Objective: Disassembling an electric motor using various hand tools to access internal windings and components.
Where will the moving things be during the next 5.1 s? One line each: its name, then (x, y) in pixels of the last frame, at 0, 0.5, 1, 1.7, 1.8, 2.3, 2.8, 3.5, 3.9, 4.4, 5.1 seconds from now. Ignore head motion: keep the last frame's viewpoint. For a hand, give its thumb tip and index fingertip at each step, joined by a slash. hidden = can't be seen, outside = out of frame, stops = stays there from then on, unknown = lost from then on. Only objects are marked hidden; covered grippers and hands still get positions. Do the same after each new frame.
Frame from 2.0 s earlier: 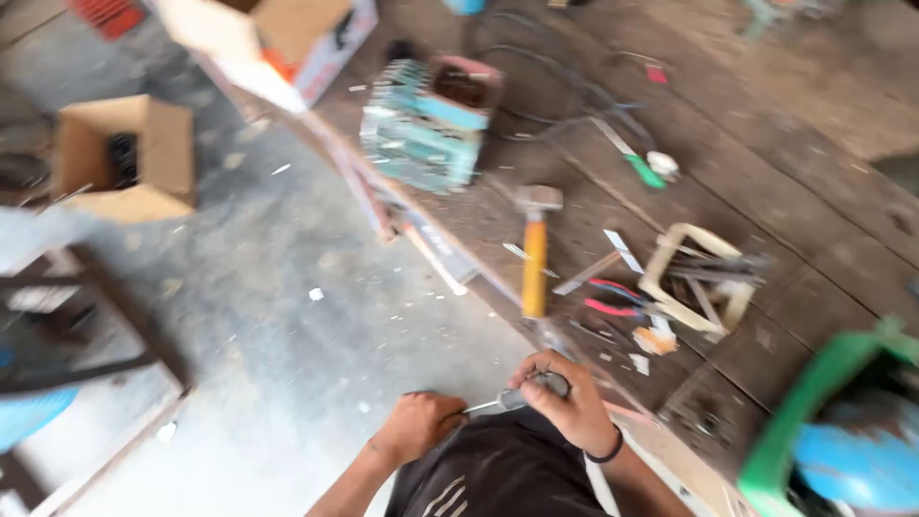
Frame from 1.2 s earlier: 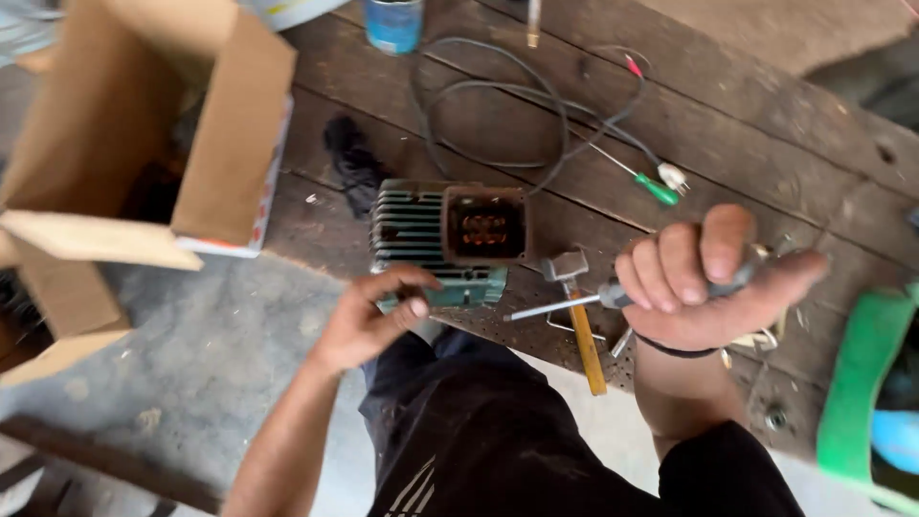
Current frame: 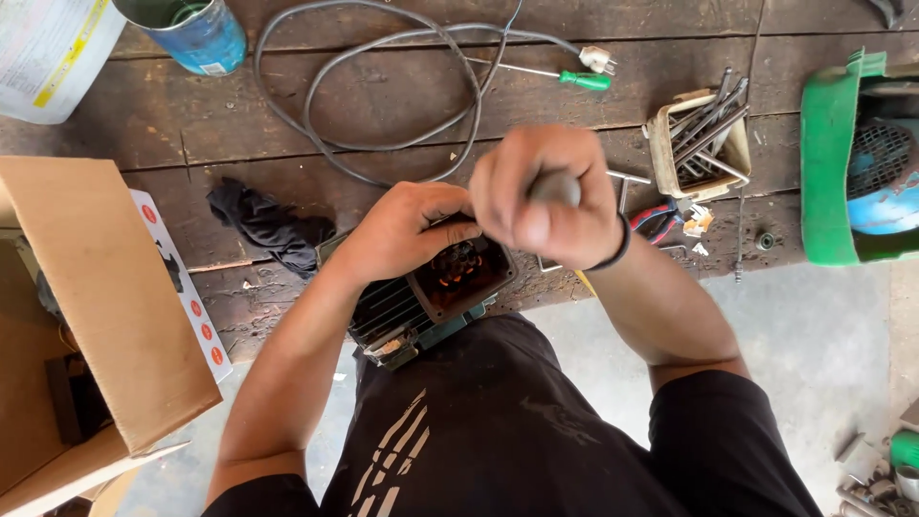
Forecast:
gray-handled screwdriver: (551, 194) (545, 246) (544, 170) (492, 206) (504, 212) (513, 222) (503, 225) (499, 217) (506, 226) (529, 190) (575, 217)
left hand: (483, 226)/(490, 219) (495, 244)/(510, 243) (492, 228)/(493, 226) (486, 232)/(516, 207) (482, 230)/(463, 232) (480, 231)/(505, 208) (483, 232)/(486, 222) (505, 238)/(451, 218) (508, 239)/(456, 221) (504, 248)/(510, 205) (451, 224)/(466, 219)
right hand: (519, 230)/(511, 227) (503, 279)/(499, 257) (506, 200)/(520, 209) (577, 203)/(538, 222) (517, 232)/(542, 243) (519, 235)/(554, 247) (565, 247)/(545, 251) (491, 247)/(579, 192) (483, 284)/(580, 198) (583, 197)/(562, 210) (695, 221)/(593, 240)

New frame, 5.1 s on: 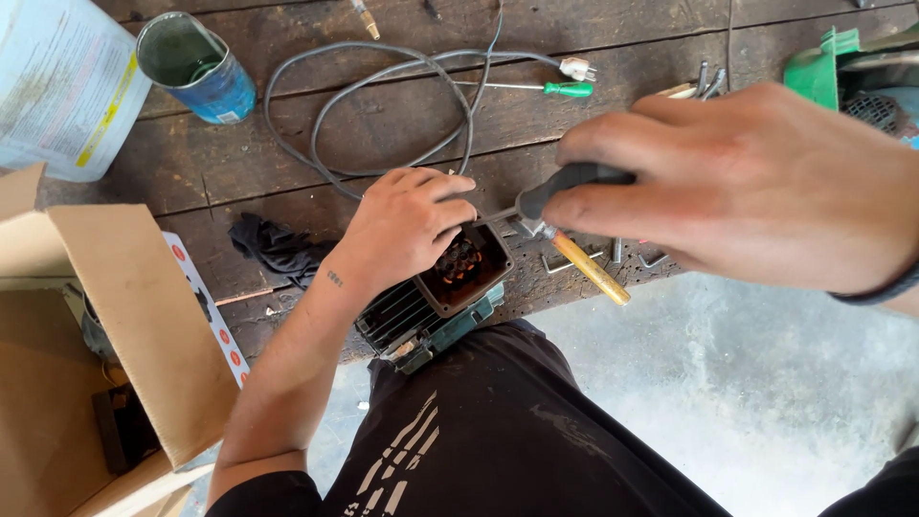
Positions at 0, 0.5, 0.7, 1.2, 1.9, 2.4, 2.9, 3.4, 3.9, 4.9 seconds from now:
gray-handled screwdriver: (553, 194) (637, 270) (667, 283) (720, 355) (807, 337) (785, 260) (648, 262) (608, 228) (622, 267) (571, 281)
left hand: (452, 227)/(464, 221) (444, 220)/(441, 238) (457, 227)/(470, 231) (661, 172)/(659, 178) (851, 214)/(846, 207) (559, 286)/(561, 262) (538, 294)/(543, 272) (525, 266)/(531, 251) (541, 274)/(549, 259) (541, 290)/(549, 274)
right hand: (664, 183)/(570, 211) (719, 278)/(667, 294) (726, 315)/(723, 306) (720, 355)/(736, 347) (808, 339)/(811, 339) (848, 248)/(763, 237) (765, 243)/(650, 245) (664, 221)/(601, 236) (642, 298)/(613, 305) (638, 334)/(596, 273)

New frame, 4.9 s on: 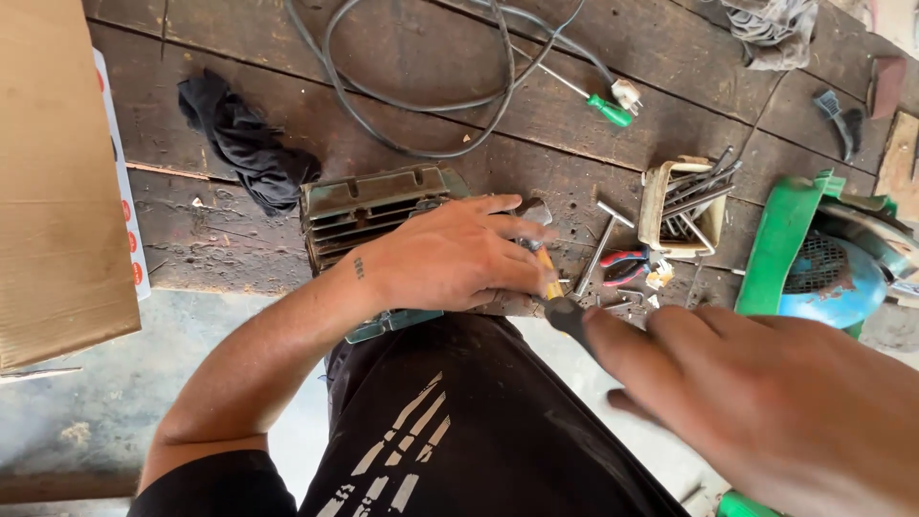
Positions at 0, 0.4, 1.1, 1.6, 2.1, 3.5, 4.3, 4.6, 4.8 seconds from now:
gray-handled screwdriver: (574, 322) (592, 311) (557, 296) (560, 309) (567, 307) (577, 304) (647, 323) (730, 318) (678, 352)
left hand: (529, 312)/(539, 297) (518, 284)/(522, 283) (500, 274)/(538, 279) (525, 283)/(528, 284) (533, 291)/(522, 285) (538, 309)/(523, 275) (485, 264)/(480, 266) (559, 203)/(561, 207) (611, 223)/(616, 217)
right hand: (621, 403)/(608, 325) (571, 406)/(655, 286) (607, 395)/(565, 343) (595, 348)/(603, 374) (600, 374)/(573, 302) (578, 383)/(610, 291) (706, 376)/(725, 313) (812, 355)/(828, 314) (713, 358)/(688, 315)

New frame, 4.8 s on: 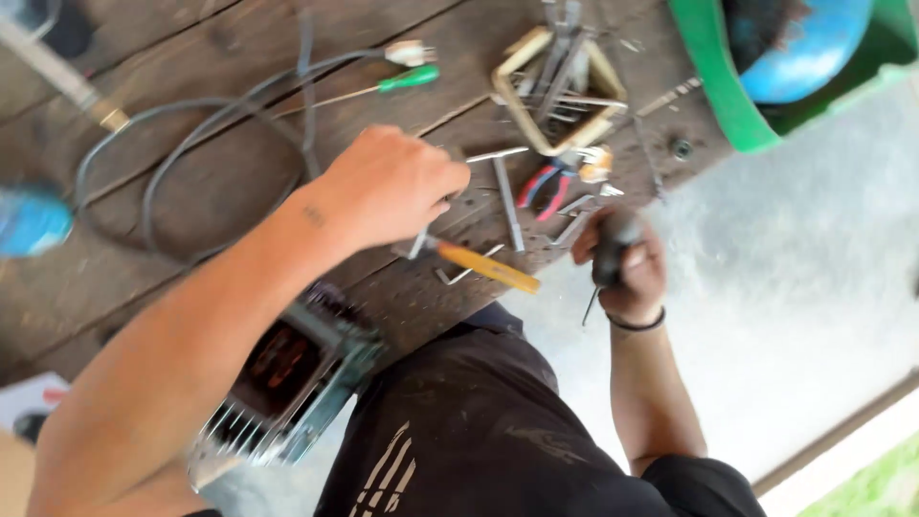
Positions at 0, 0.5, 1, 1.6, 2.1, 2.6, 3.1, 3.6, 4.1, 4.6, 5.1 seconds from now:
gray-handled screwdriver: (606, 264) (594, 284) (607, 294) (497, 254) (189, 410) (167, 426) outside (117, 456) (135, 472) (181, 445) (150, 468)
left hand: (439, 208)/(439, 199) (707, 105)/(695, 100) (645, 148)/(649, 144) (179, 438)/(185, 411) (268, 371)/(267, 341) (263, 366)/(268, 343) (264, 371)/(273, 356) (265, 372)/(272, 350) (248, 388)/(263, 365) (258, 378)/(264, 357) (277, 374)/(262, 366)
right hand: (634, 252)/(601, 216) (589, 284)/(584, 272) (597, 295)/(598, 293) (524, 292)/(479, 261) (162, 393)/(202, 398) (140, 422)/(181, 422) outside/(122, 490) (79, 492)/(133, 407) (212, 440)/(103, 489) (249, 496)/(122, 403) outside/(93, 418)

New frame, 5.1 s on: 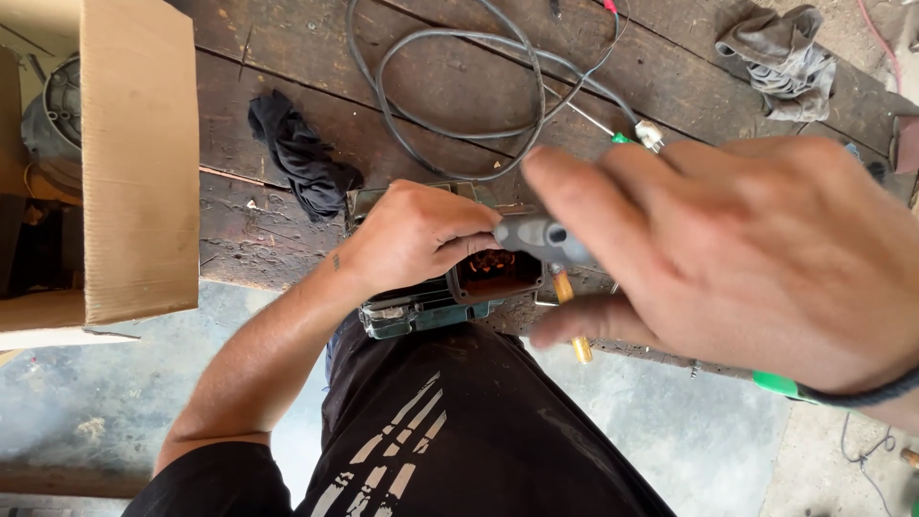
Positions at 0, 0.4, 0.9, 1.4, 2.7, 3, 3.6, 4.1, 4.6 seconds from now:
gray-handled screwdriver: (543, 237) (529, 240) (542, 223) (551, 237) (620, 299) (606, 287) (670, 314) hidden hidden
left hand: (501, 248)/(502, 232) (500, 254)/(516, 233) (497, 248)/(506, 238) (519, 249)/(489, 236) (435, 215)/(433, 233) (446, 217)/(444, 223) (474, 224)/(474, 215) (639, 314)/(626, 319) (607, 319)/(627, 302)
right hand: (516, 344)/(564, 165) (567, 298)/(548, 259) (555, 340)/(530, 195) (537, 291)/(623, 214) (669, 339)/(670, 354) (649, 324)/(653, 335) (722, 330)/(766, 292) (651, 337)/(656, 334) (703, 332)/(700, 322)

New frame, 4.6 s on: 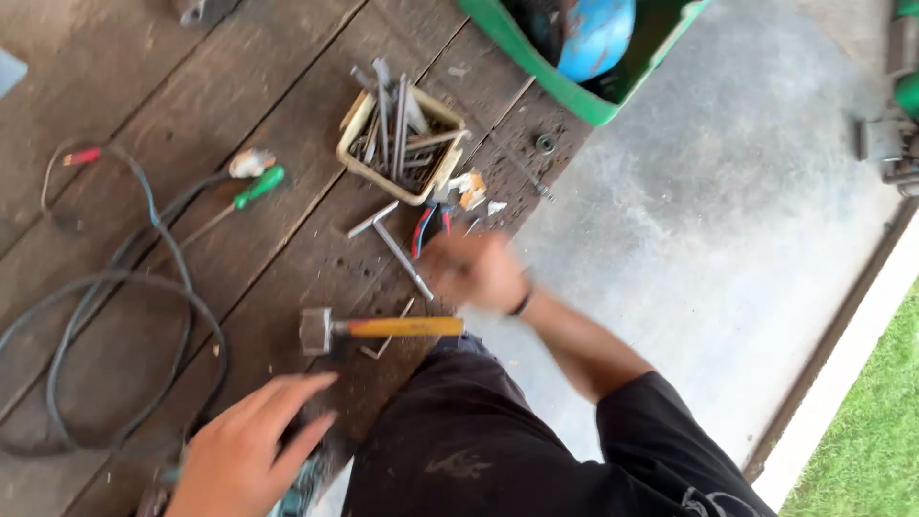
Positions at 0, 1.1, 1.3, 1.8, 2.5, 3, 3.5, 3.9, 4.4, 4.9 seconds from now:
left hand: (327, 420)/(331, 377) outside outside outside outside outside outside outside outside outside
right hand: (434, 267)/(423, 263) outside outside outside outside outside outside outside outside outside

